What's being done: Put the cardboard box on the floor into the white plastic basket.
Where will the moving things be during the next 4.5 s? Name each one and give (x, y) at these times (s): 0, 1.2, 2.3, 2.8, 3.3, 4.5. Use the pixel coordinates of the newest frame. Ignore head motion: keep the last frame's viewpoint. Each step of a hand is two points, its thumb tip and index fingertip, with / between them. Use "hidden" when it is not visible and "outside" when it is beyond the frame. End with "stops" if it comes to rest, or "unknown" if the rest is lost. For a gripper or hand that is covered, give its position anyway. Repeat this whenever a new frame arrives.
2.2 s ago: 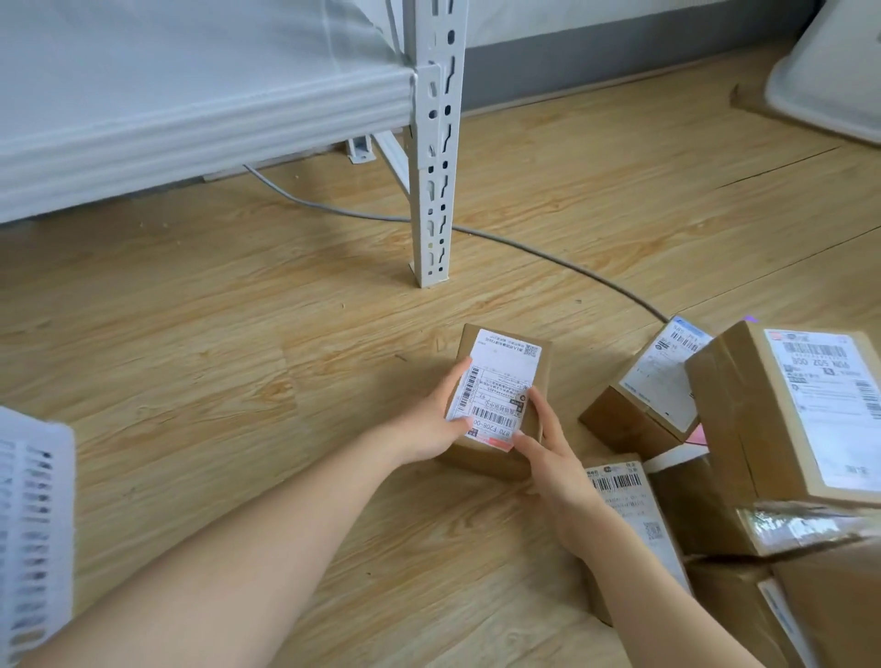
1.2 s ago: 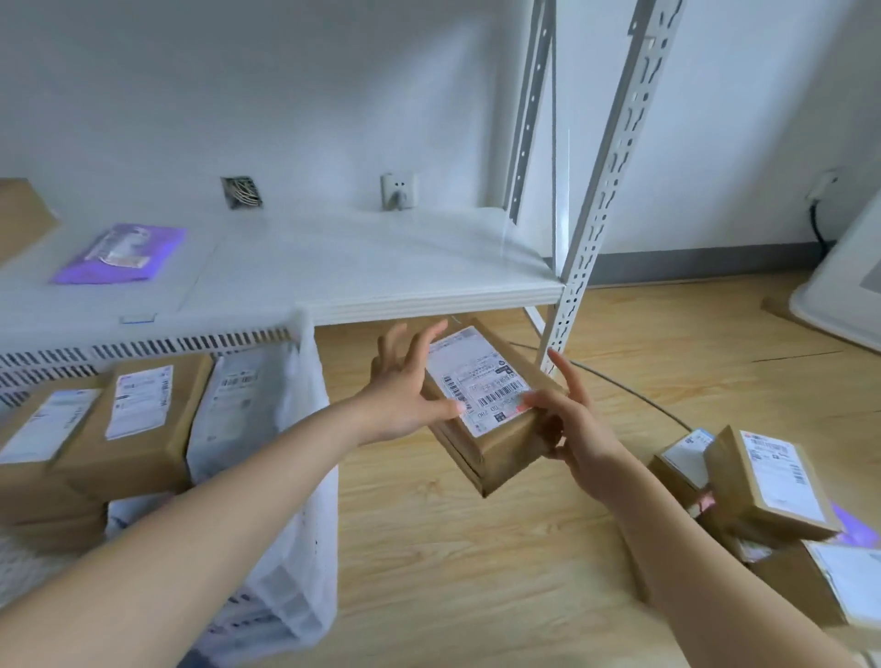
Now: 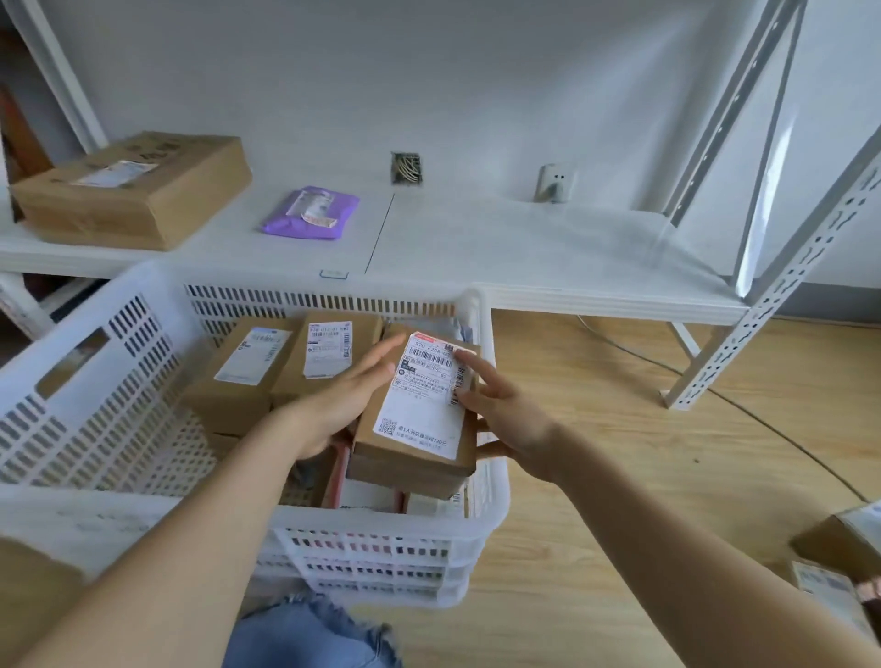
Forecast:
cardboard box with red-marked white label: (420, 410) (368, 455) stops
narrow cardboard box with white label: (830, 595) (830, 595) (830, 595) (830, 595) (809, 606) (609, 391)
left hand: (398, 356)/(412, 327) (382, 412)/(390, 387) (737, 483)/(728, 473) (760, 551)/(766, 546) (778, 606)/(783, 565) (582, 376)/(601, 353)
right hand: (458, 390)/(447, 350) (497, 409)/(483, 372) outside (866, 635)/(848, 597) (831, 626)/(832, 581) (635, 387)/(620, 357)

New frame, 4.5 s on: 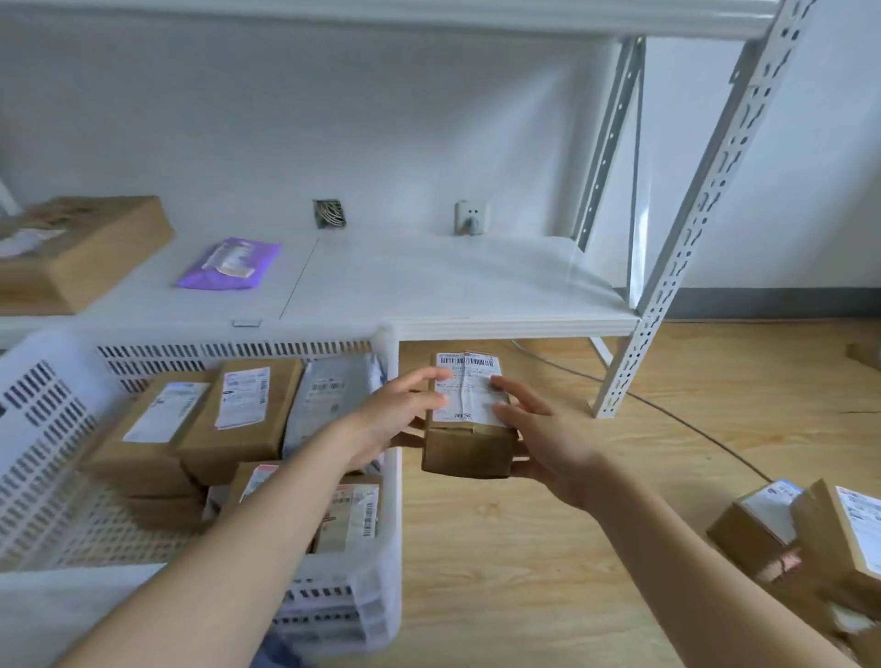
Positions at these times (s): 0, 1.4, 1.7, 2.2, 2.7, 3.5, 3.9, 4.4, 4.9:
narrow cardboard box with white label: (468, 413) (348, 493) stops
cardboard box with blue-marked white label: outside outside outside outside outside outside outside (856, 486) (540, 388)
left hand: (448, 401)/(461, 378) (340, 469)/(346, 452) (417, 455)/(424, 445) (603, 459)/(604, 453) (735, 521)/(729, 506) outside outside (848, 512)/(844, 437) (528, 373)/(536, 354)
right hand: (493, 406)/(482, 380) (411, 449)/(407, 433) (533, 481)/(533, 481) (833, 532)/(790, 506) outside outside outside outside (587, 375)/(583, 339)

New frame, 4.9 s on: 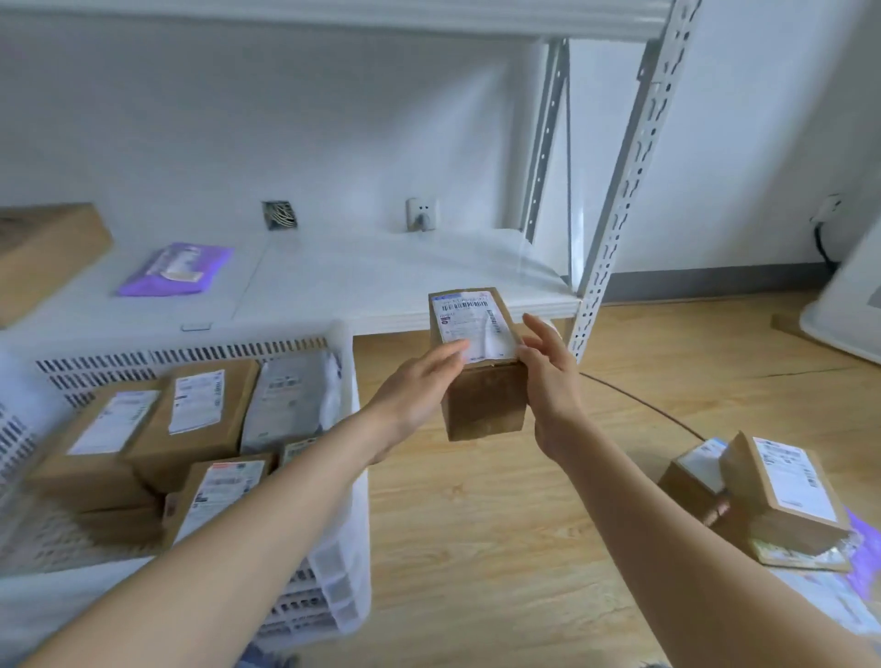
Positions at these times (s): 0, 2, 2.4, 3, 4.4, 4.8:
cardboard box with blue-marked white label: (476, 361) hidden (128, 553) stops

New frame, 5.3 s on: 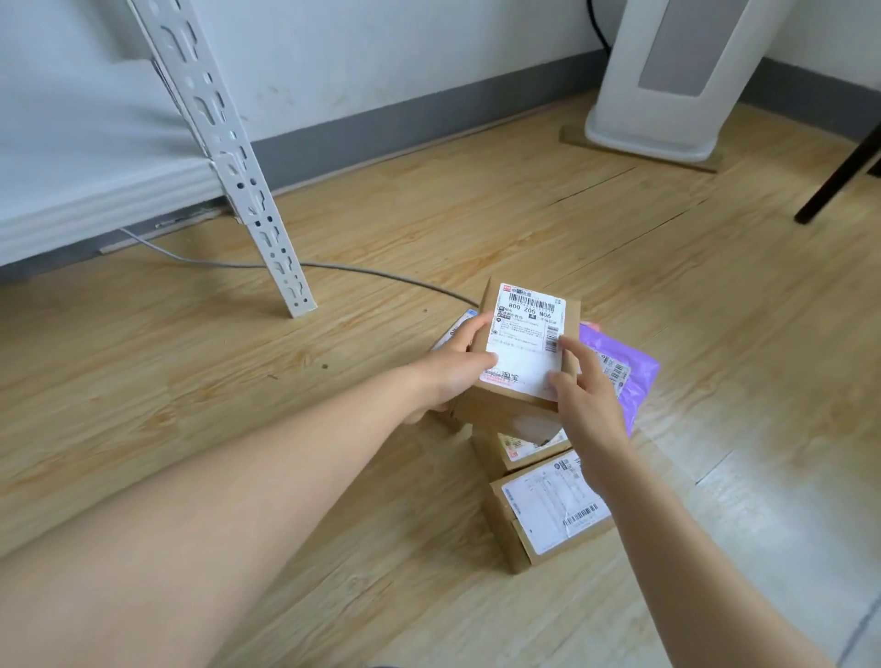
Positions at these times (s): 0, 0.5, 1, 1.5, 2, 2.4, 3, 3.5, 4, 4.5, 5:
larger cardboard box with white label: (523, 355) (358, 379) outside hidden hidden hidden outside hidden hidden hidden hidden
left hand: (489, 356)/(494, 311) (308, 345)/(334, 283) outside unknown
right hand: (554, 378)/(553, 332) (420, 372)/(418, 300) outside unknown

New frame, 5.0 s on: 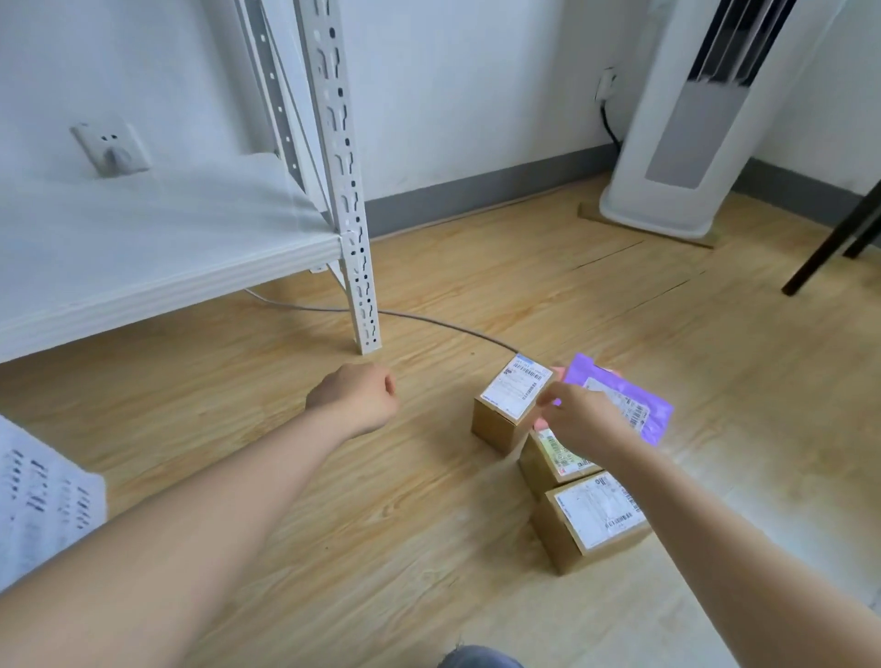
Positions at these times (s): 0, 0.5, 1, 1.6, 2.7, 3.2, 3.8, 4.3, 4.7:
small cardboard box with blue-marked label: (511, 401) (511, 401) (513, 394) (477, 386) outside outside outside outside outside
left hand: (387, 388)/(395, 392) (448, 388)/(452, 377) (486, 396)/(495, 367) (464, 386)/(472, 357) outside outside outside outside outside
right hand: (552, 404)/(537, 399) (552, 403)/(537, 388) (520, 405)/(533, 372) (497, 385)/(496, 354) outside outside outside outside outside

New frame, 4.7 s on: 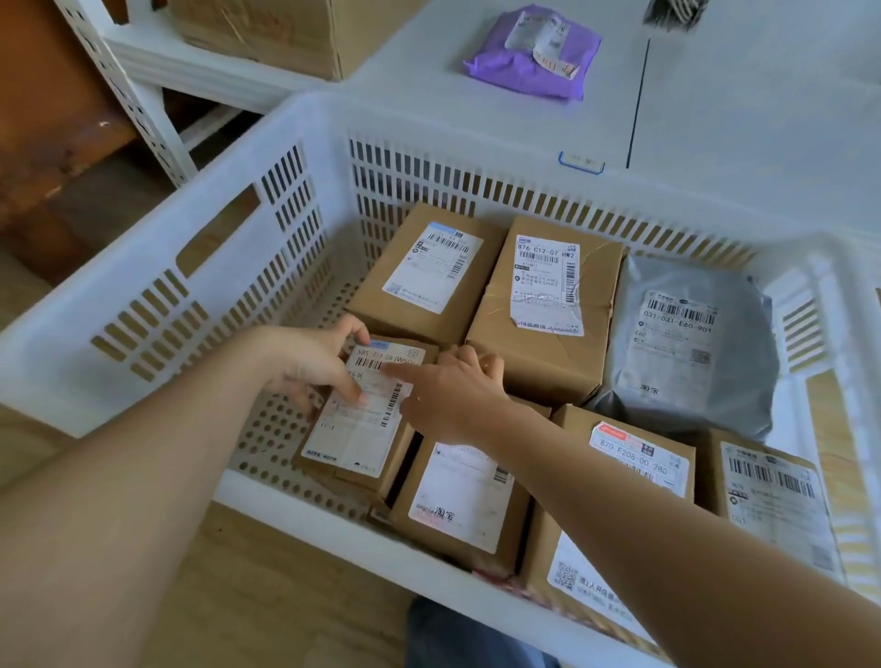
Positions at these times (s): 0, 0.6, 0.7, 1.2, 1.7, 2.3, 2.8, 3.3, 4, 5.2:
larger cardboard box with white label: (465, 493) (465, 493) (465, 493) (450, 481) (484, 485) hidden hidden hidden hidden hidden
small cardboard box with blue-marked label: (361, 417) (326, 414) (339, 433) (352, 456) (376, 459) hidden hidden hidden hidden hidden
left hand: (358, 412)/(374, 355) (323, 384)/(329, 364) (330, 401)/(336, 385) (350, 402)/(365, 394) (414, 382)/(426, 399) outside outside outside outside outside
right hand: (404, 392)/(377, 356) (379, 380)/(361, 363) (382, 398)/(377, 408) (419, 411)/(413, 410) (563, 463)/(531, 434) outside unknown

